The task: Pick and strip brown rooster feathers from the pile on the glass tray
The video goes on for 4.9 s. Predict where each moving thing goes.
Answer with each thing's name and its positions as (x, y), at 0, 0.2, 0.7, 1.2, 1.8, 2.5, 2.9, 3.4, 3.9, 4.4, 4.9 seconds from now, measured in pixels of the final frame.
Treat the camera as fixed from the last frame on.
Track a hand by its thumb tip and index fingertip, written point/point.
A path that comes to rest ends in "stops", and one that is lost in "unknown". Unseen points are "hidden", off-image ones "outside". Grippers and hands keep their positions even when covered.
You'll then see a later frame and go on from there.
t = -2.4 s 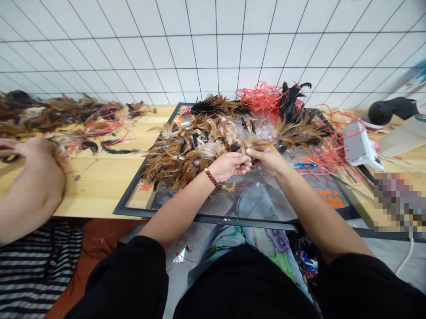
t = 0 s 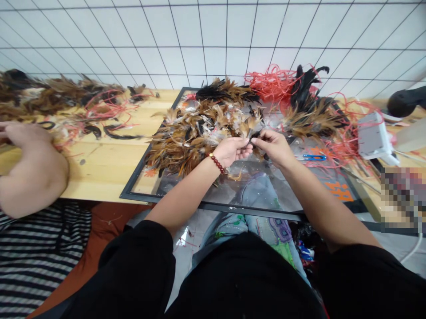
bunch of brown rooster feathers: (246, 129) (247, 132) (255, 135) (232, 120) (231, 119) (249, 126) (237, 121) (250, 124) (245, 130) (250, 128) (232, 118)
single brown rooster feather: hidden hidden hidden hidden hidden hidden (255, 134) (267, 135) (267, 135) (266, 134) hidden
left hand: (250, 141)/(250, 143) (253, 142)/(251, 146) (254, 142)/(253, 145) (237, 131)/(240, 133) (235, 130)/(238, 133) (247, 142)/(247, 147) (243, 136)/(244, 140) (249, 141)/(247, 147) (249, 140)/(248, 144) (253, 142)/(252, 146) (238, 129)/(241, 132)
right hand: (249, 140)/(260, 143) (250, 140)/(256, 142) (247, 147)/(252, 128) (271, 147)/(264, 147) (250, 143)/(244, 138) (252, 142)/(251, 144) (257, 136)/(258, 138) (253, 137)/(255, 138) (253, 137)/(255, 140) (256, 134)/(257, 141) (245, 159)/(248, 159)

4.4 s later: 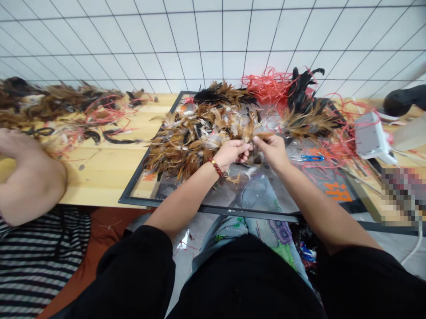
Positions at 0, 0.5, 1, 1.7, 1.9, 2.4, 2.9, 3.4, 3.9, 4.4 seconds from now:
bunch of brown rooster feathers: (247, 131) (229, 121) (230, 121) (238, 128) (242, 131) (243, 132) (243, 130) (246, 128) (227, 119) (245, 128)
single brown rooster feather: hidden (246, 158) (248, 139) (250, 141) (251, 141) (254, 133) (256, 143) hidden hidden hidden
left hand: (250, 144)/(250, 149) (235, 132)/(238, 135) (237, 133)/(240, 136) (244, 140)/(246, 143) (249, 144)/(250, 148) (247, 144)/(246, 147) (246, 144)/(246, 147) (248, 142)/(248, 145) (235, 131)/(238, 133) (250, 141)/(251, 145)
right hand: (253, 137)/(255, 143) (243, 161)/(246, 162) (252, 140)/(256, 136) (253, 142)/(255, 139) (254, 141)/(256, 139) (250, 141)/(255, 138) (246, 147)/(248, 145) (255, 139)/(254, 141) (247, 151)/(246, 152) (258, 134)/(263, 136)

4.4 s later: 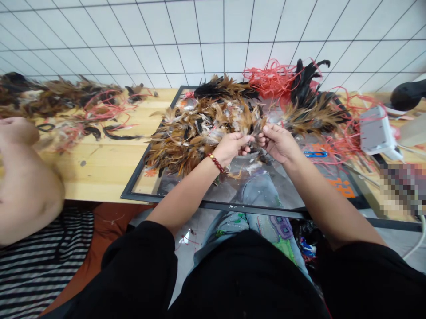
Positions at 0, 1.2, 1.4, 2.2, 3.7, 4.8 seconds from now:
bunch of brown rooster feathers: (247, 123) (247, 125) (252, 122) (268, 128) (227, 115) (250, 123)
left hand: (251, 137)/(252, 140) (255, 139)/(252, 145) (254, 139)/(253, 144) (258, 144)/(260, 150) (234, 123)/(236, 129) (251, 140)/(250, 145)
right hand: (260, 128)/(265, 131) (252, 136)/(255, 139) (253, 136)/(255, 139) (254, 139)/(259, 142) (251, 138)/(254, 141) (252, 137)/(256, 139)

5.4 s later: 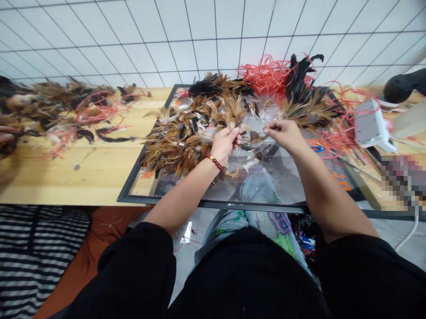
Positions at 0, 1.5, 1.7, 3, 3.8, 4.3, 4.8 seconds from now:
bunch of brown rooster feathers: (232, 116) (230, 117) (225, 116) (230, 118) (228, 117) (229, 117) (245, 122)
left hand: (238, 129)/(241, 133) (240, 127)/(241, 131) (235, 126)/(236, 130) (239, 132)/(241, 134) (237, 128)/(240, 130) (239, 127)/(240, 131) (247, 138)/(246, 144)
right hand: (266, 130)/(263, 130) (255, 134)/(258, 131) (269, 113)/(274, 117) (246, 128)/(253, 130) (269, 129)/(268, 129) (260, 131)/(264, 131) (245, 140)/(249, 139)

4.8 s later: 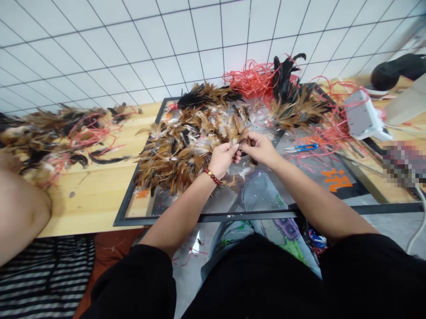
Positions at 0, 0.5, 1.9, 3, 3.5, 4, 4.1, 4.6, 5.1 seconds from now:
bunch of brown rooster feathers: (235, 129) (217, 126) (223, 128) (215, 125) (208, 124) (208, 125) (208, 125) (209, 124) (224, 130)
small dark feather: hidden hidden hidden hidden (238, 146) (261, 145) (262, 146) hidden hidden
left hand: (239, 145)/(239, 151) (229, 136)/(230, 140) (231, 140)/(234, 143) (225, 135)/(227, 139) (216, 132)/(219, 135) (217, 132)/(220, 135) (217, 132)/(220, 135) (218, 131)/(220, 136) (232, 138)/(233, 142)
right hand: (238, 147)/(241, 146) (251, 141)/(252, 142) (242, 136)/(247, 137) (252, 150)/(257, 152) (241, 146)/(238, 147) (260, 135)/(257, 135) (261, 137)/(260, 137) (245, 135)/(244, 137) (233, 139)/(239, 140)

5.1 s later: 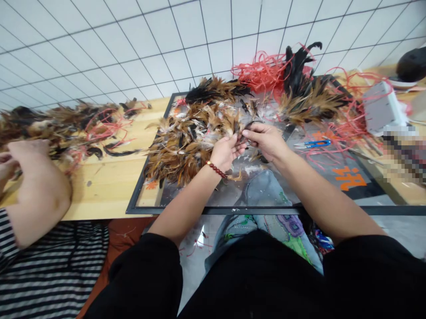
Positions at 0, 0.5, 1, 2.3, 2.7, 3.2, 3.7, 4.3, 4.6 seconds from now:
bunch of brown rooster feathers: (231, 124) (236, 122) (257, 127) (254, 141) (256, 142) (249, 135) (254, 143) (252, 143) (252, 140)
left hand: (239, 133)/(240, 137) (246, 135)/(246, 141) (245, 143)/(244, 147) (256, 135)/(250, 147) (257, 139)/(251, 149) (235, 126)/(235, 124) (252, 140)/(255, 137) (246, 129)/(248, 121) (253, 133)/(256, 130)
right hand: (240, 133)/(246, 135) (245, 130)/(247, 131) (241, 135)/(249, 141) (248, 138)/(242, 134) (250, 134)/(252, 137) (259, 120)/(263, 125) (244, 132)/(245, 134) (247, 132)/(248, 135) (245, 132)/(244, 136)

